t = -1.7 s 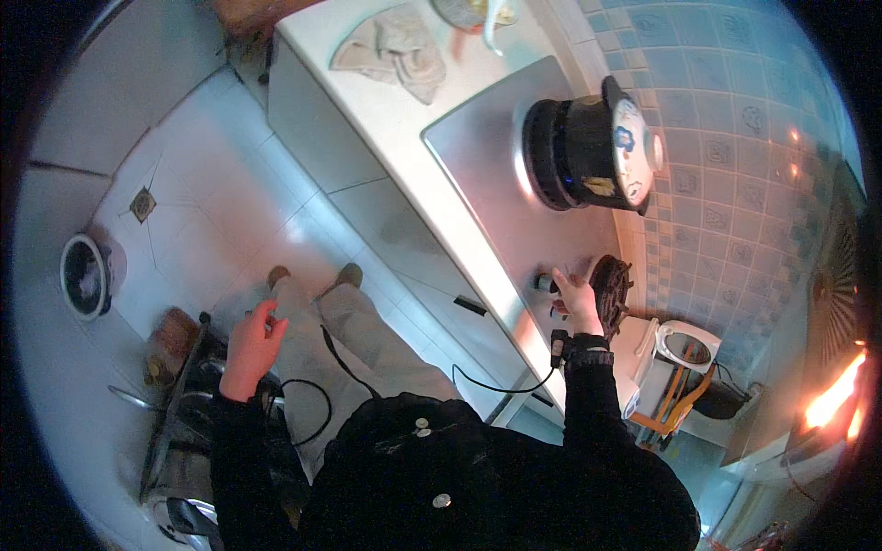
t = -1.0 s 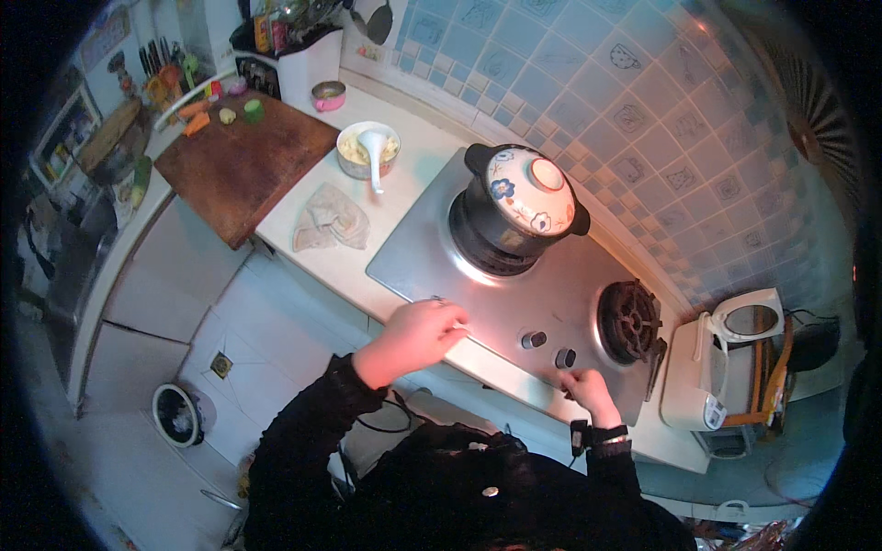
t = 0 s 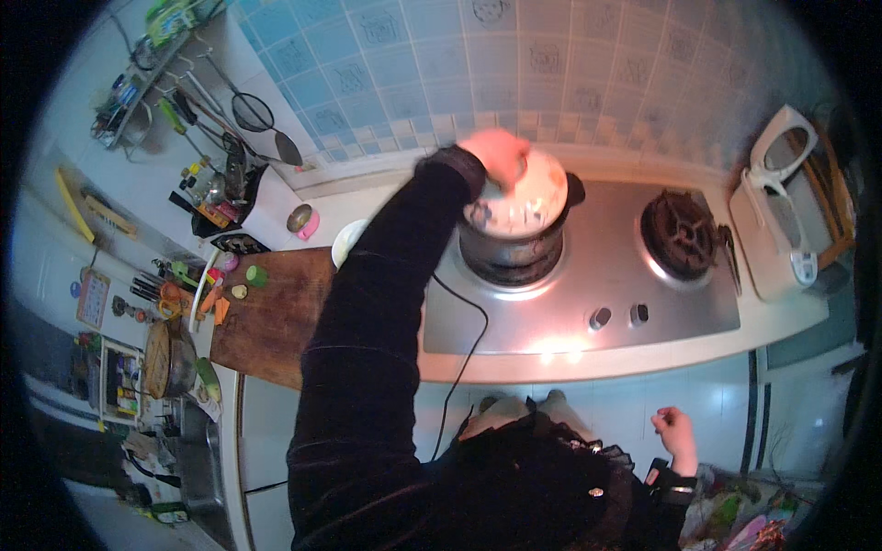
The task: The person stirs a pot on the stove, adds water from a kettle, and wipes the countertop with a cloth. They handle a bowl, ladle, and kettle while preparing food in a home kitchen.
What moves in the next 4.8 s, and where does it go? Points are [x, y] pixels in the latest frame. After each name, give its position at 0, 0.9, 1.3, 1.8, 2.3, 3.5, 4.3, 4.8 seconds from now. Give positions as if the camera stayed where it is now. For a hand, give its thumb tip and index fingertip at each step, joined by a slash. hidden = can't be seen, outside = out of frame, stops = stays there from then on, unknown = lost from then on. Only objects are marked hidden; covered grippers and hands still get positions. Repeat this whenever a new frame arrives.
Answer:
white floral ceramic pot lid: [518, 194] [510, 133] [485, 198] [481, 205] [481, 205] [457, 213] [270, 314] [266, 317]
left hand: [508, 192]/[521, 159] [486, 141]/[478, 110] [476, 198]/[477, 158] [468, 207]/[477, 147] [458, 205]/[448, 152] [463, 328]/[474, 296] [288, 423]/[286, 411] [276, 448]/[275, 440]
right hand: [654, 419]/[660, 415] [622, 417]/[632, 410] [595, 392]/[603, 381] [605, 388]/[611, 378] [586, 370]/[593, 363] [482, 205]/[475, 146] [288, 287]/[298, 280] [289, 303]/[291, 305]

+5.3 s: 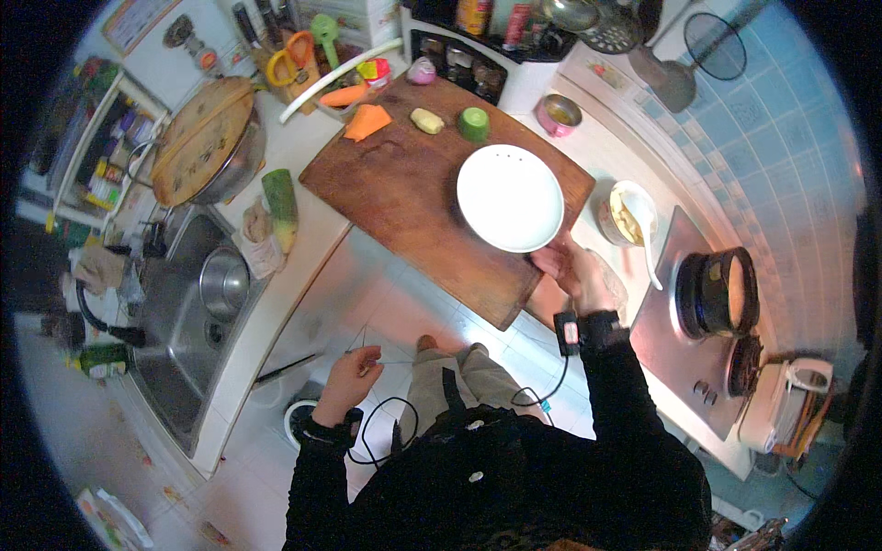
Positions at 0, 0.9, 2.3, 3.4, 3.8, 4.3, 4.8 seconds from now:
left hand: [382, 367]/[376, 350] [708, 493]/[726, 468] [363, 343]/[351, 358] [177, 346]/[179, 341] [189, 328]/[193, 327] [166, 338]/[175, 321] [192, 322]/[191, 317]
right hand: [567, 234]/[545, 237] [638, 371]/[630, 377] [666, 277]/[637, 255] [156, 214]/[164, 209] [186, 239]/[188, 246] [186, 344]/[184, 337] [185, 276]/[182, 274]

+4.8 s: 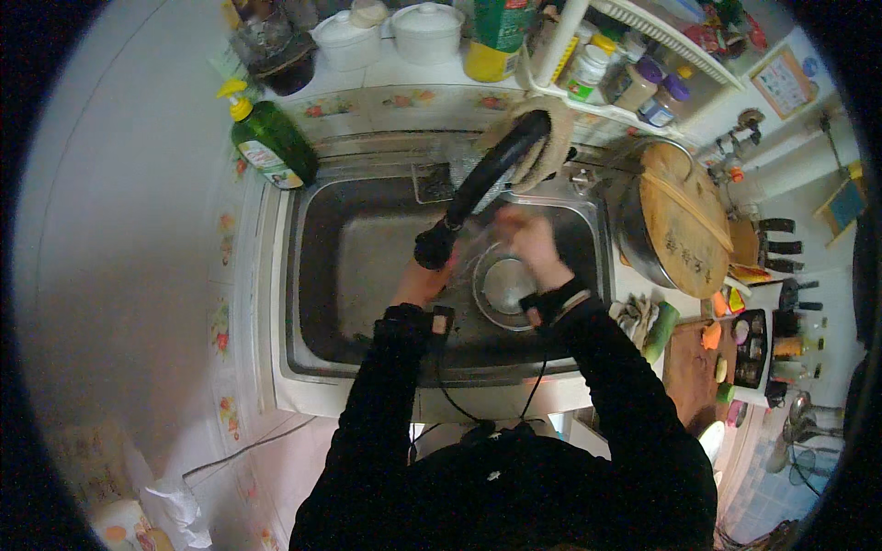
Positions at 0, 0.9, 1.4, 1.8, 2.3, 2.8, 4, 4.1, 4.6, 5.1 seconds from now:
white ladle: [702, 499] [702, 499] [702, 499] [702, 499] [702, 499] [702, 499] [716, 530] outside outside outside
white paper towel: [179, 512] [179, 512] [179, 512] [204, 491] [400, 535] [624, 467] [661, 526] [665, 521] [657, 534] [652, 533]
left hand: [451, 263]/[448, 253] [397, 300]/[405, 283] [252, 424]/[235, 377] [232, 440]/[208, 420] [413, 485]/[394, 464] [553, 418]/[560, 397] [661, 506]/[660, 505] [666, 500]/[665, 497] [658, 515]/[657, 510] [651, 514]/[652, 509]
right hand: [504, 228]/[498, 218] [514, 314]/[503, 317] [477, 349]/[464, 326] [435, 461]/[411, 450] [385, 489]/[361, 473] [558, 511]/[568, 477] [683, 546]/[689, 544] outside outside outside

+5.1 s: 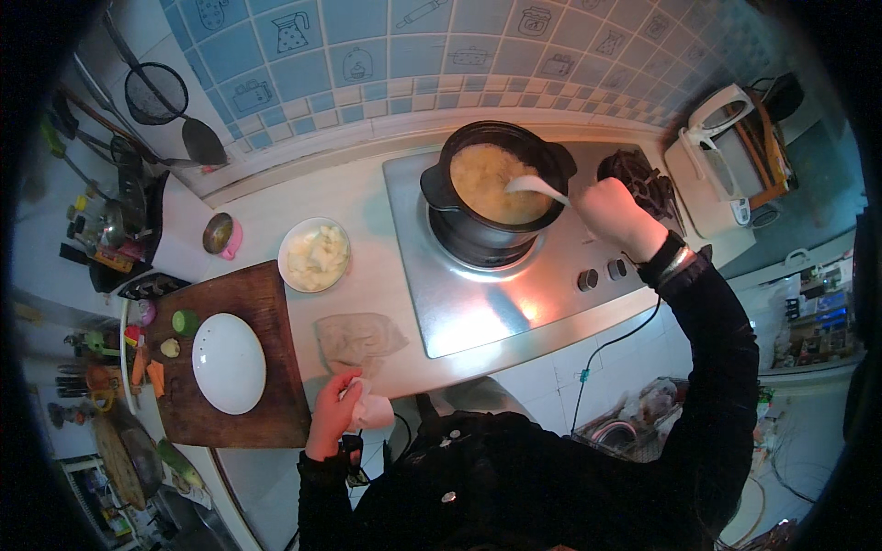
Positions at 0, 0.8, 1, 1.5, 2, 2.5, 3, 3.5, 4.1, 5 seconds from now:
white ladle: [537, 185] [532, 166] [542, 202] [540, 155] [506, 181] [516, 151] [489, 189] [488, 177] [548, 189] [544, 183]
white paper towel: [369, 408] [349, 382] [351, 381] [347, 394] [352, 388] [351, 394] [355, 389] [355, 390] [354, 390] [349, 394]
left hand: [357, 386]/[358, 373] [353, 385]/[338, 355] [351, 385]/[339, 351] [341, 386]/[343, 368] [350, 380]/[352, 366] [352, 389]/[351, 372] stops
right hand: [586, 209]/[586, 210] [576, 194]/[577, 194] [573, 207]/[578, 210] [572, 185]/[577, 187] [561, 205]/[554, 196] [542, 196]/[542, 191] [545, 212]/[532, 199] [537, 202]/[527, 183] [589, 218]/[591, 216] [585, 219]/[587, 213]

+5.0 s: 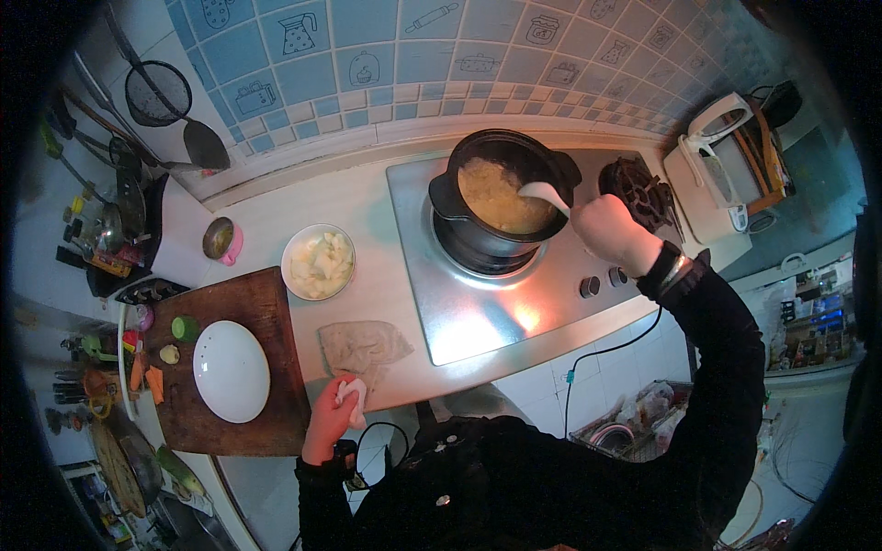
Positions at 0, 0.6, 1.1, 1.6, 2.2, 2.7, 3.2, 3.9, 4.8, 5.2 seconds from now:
white ladle: [547, 193] [513, 163] [487, 183] [493, 170] [496, 169] [482, 178] [510, 183] [508, 165] [498, 168] [495, 184]
right hand: [586, 228]/[588, 222] [532, 215]/[531, 209] [527, 222]/[524, 210] [526, 215]/[524, 206] [516, 218]/[518, 215] [518, 223]/[517, 216] [566, 207]/[551, 189] [555, 195]/[531, 171] [533, 211]/[528, 190] [535, 225]/[528, 206]

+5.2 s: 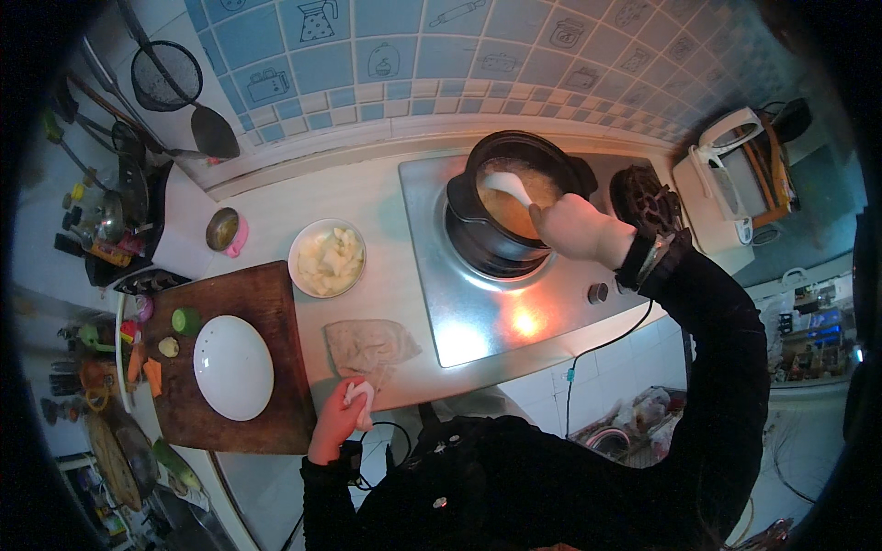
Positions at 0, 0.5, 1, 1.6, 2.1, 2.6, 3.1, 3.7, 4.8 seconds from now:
white ladle: [513, 187] [557, 194] [452, 240] [297, 301] [328, 258] [340, 252] [345, 260] [345, 260] [340, 278]
white paper towel: [361, 399] [352, 402] [332, 415] [271, 449] [325, 365] stops
beige cleaning cloth: [369, 349] [369, 349] [369, 349] [369, 349] [369, 349] [369, 349] [374, 341] [406, 208] [371, 195]
left hand: [363, 395]/[363, 380] [354, 395]/[352, 381] [327, 392]/[341, 400] [286, 447]/[262, 433] [338, 374]/[304, 353] [333, 430]/[304, 411] [280, 525]/[275, 519] [336, 345]/[331, 331] [317, 312]/[319, 310]
right hand: [551, 230]/[544, 211] [614, 245]/[594, 211] [532, 286]/[519, 258] [348, 331]/[339, 313] [380, 302]/[365, 281] [389, 293]/[377, 275] [391, 364]/[377, 357] [418, 219]/[413, 196] [355, 210]/[360, 188]

